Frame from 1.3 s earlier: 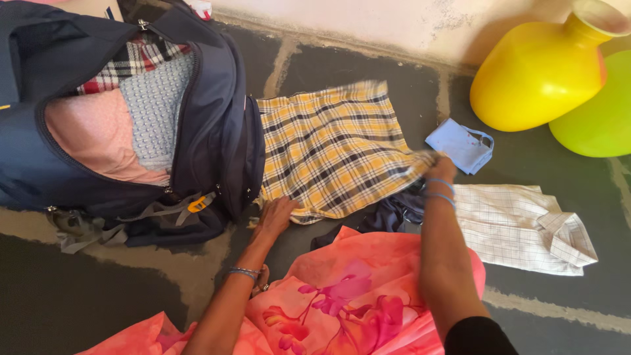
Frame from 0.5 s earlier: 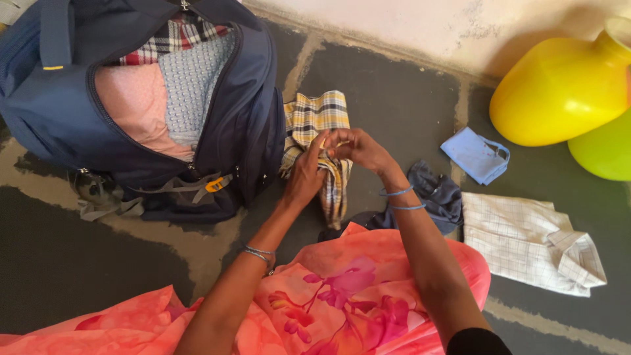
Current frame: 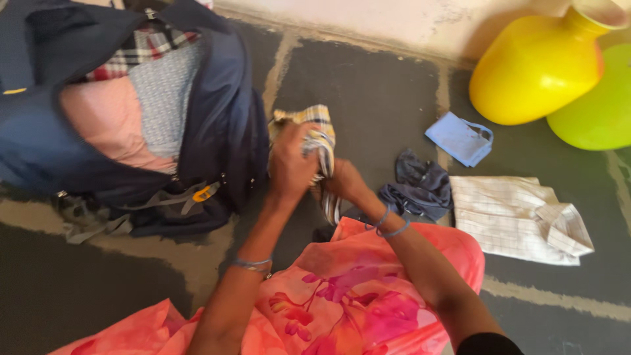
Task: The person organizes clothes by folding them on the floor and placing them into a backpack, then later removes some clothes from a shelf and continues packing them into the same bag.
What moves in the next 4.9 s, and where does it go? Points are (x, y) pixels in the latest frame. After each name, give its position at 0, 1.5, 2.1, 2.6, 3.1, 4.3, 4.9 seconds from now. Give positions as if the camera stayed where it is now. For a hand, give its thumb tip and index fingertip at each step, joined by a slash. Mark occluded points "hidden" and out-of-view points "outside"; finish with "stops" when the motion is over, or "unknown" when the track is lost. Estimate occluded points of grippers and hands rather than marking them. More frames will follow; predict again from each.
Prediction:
yellow plaid scarf: (312, 148) (330, 181) (326, 187) (324, 184) (309, 174) (355, 106) (369, 101)
left hand: (315, 149)/(316, 127) (352, 219)/(353, 206) (309, 205)/(309, 180) (330, 237)/(341, 215) (353, 229)/(352, 218) (303, 130)/(324, 114) (256, 101)/(175, 39)
right hand: (321, 178)/(319, 168) (410, 171)/(409, 169) (370, 159)/(373, 147) (359, 169)/(363, 161) (323, 167)/(327, 156) (394, 126)/(384, 99) (421, 75)/(395, 25)

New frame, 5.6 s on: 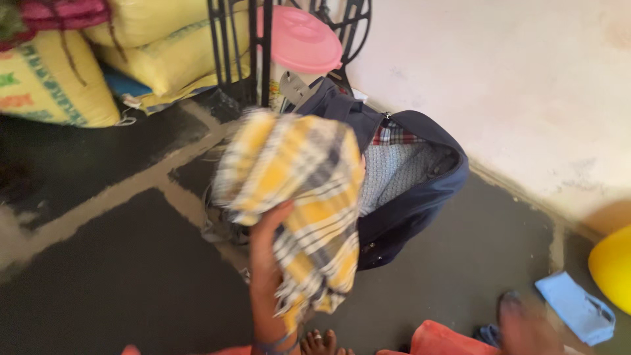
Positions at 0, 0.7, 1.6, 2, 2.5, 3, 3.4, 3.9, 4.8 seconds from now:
yellow plaid scarf: (298, 202) (269, 254) (348, 171) (365, 155) (369, 164) (372, 171) (359, 182) (337, 190) (344, 165)
navy blue backpack: (380, 177) (380, 177) (323, 187) (326, 188) (338, 196) (331, 201) (333, 200) (325, 191) (325, 191)
left hand: (286, 203)/(289, 189) (241, 249)/(244, 232) (360, 196)/(363, 180) (356, 149)/(342, 119) (336, 168)/(340, 155) (324, 154)/(337, 134) (319, 160)/(335, 134) (320, 159)/(339, 126) (330, 154)/(348, 136)
right hand: (463, 280)/(519, 239) (347, 323)/(341, 271) (390, 213)/(393, 205) (398, 184)/(401, 179) (353, 165)/(398, 138) (396, 164)/(421, 129) (387, 185)/(408, 153) (310, 193)/(321, 156) (296, 164)/(302, 137)

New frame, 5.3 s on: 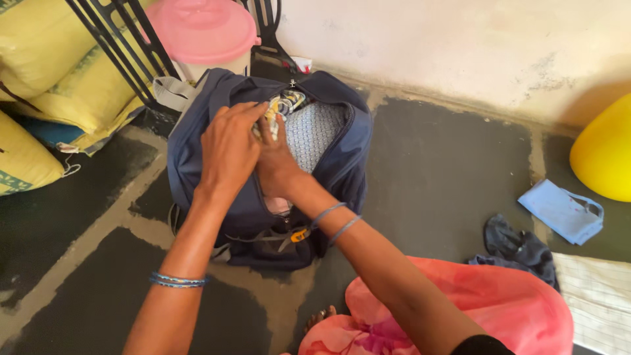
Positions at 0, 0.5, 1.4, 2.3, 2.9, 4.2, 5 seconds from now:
yellow plaid scarf: (276, 113) (277, 88) (274, 111) (267, 118) stops
navy blue backpack: (268, 168) (261, 151) (267, 173) (277, 160) (274, 153) (251, 168) (250, 159)
left hand: (251, 131)/(265, 105) (264, 132)/(271, 105) (288, 173)/(284, 129) (305, 208)/(305, 155) (276, 219)/(278, 215) (271, 198)/(256, 189) (273, 178)/(273, 162)
right hand: (248, 170)/(246, 139) (232, 164)/(229, 149) (327, 219)/(313, 191) (280, 220)/(290, 229) (290, 205)/(286, 213) (280, 195)/(284, 199) (280, 203)/(277, 197)

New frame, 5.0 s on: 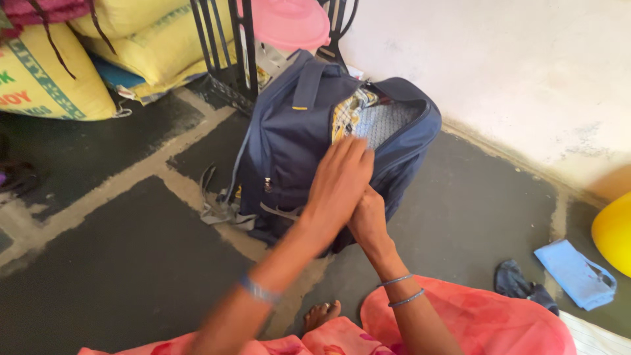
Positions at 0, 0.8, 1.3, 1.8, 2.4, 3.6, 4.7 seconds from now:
navy blue backpack: (330, 148) (338, 152) (340, 157) (331, 152) (331, 149) (322, 147) (329, 156)
left hand: (358, 168)/(362, 153) (356, 135)/(354, 134) (348, 194)/(334, 184) (343, 184)/(335, 180) (345, 190)/(327, 176) (347, 168)/(337, 140) (342, 188)/(342, 180)
right hand: (341, 196)/(341, 190) (347, 190)/(345, 185) (352, 182)/(349, 177) (345, 177)/(345, 172) (343, 175)/(346, 174) (344, 149)/(346, 145) (364, 148)/(372, 144)

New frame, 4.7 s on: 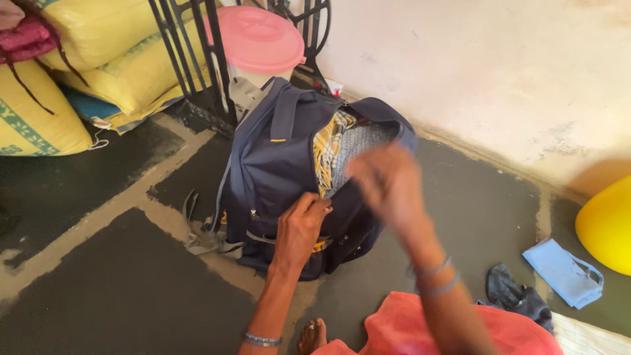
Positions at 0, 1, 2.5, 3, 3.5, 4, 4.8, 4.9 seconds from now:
navy blue backpack: (311, 179) (319, 177) (314, 185) (310, 194) (327, 181) (310, 177) (311, 192) (307, 187)
left hand: (329, 211)/(328, 203) (333, 217)/(329, 214) (236, 121)/(260, 121) (281, 137)/(270, 127) (296, 140)/(289, 120) (317, 187)/(318, 185) (350, 211)/(349, 209) (348, 198)/(345, 194)
right hand: (347, 169)/(355, 163) (357, 114)/(347, 112) (396, 159)/(382, 145) (369, 176)/(371, 163) (418, 156)/(417, 141) (370, 176)/(366, 167) (365, 187)/(351, 178) (377, 175)/(358, 166)

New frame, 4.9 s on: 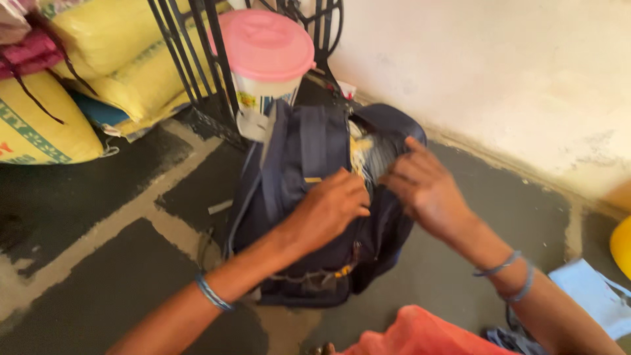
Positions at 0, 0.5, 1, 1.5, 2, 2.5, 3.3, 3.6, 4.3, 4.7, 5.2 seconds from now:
navy blue backpack: (320, 205) (324, 201) (327, 204) (335, 202) (337, 201) (340, 189) (347, 190) (342, 193) (343, 193) (347, 188) (357, 167)
left hand: (367, 221)/(364, 215) (311, 113)/(313, 96) (335, 130)/(337, 116) (329, 125)/(337, 119) (335, 116)/(339, 114) (353, 110)/(368, 101) (352, 110)/(361, 101) (352, 118)/(361, 110) (359, 136)/(369, 122) (360, 118)/(370, 116) (383, 214)/(374, 155)
right hand: (403, 193)/(381, 182) (418, 141)/(380, 137) (404, 100)/(398, 90) (364, 123)/(352, 120) (366, 113)/(358, 105) (372, 92)/(372, 86) (378, 105)/(371, 100) (394, 135)/(382, 124) (377, 120)/(377, 116) (384, 118)/(378, 115) (476, 144)/(453, 106)

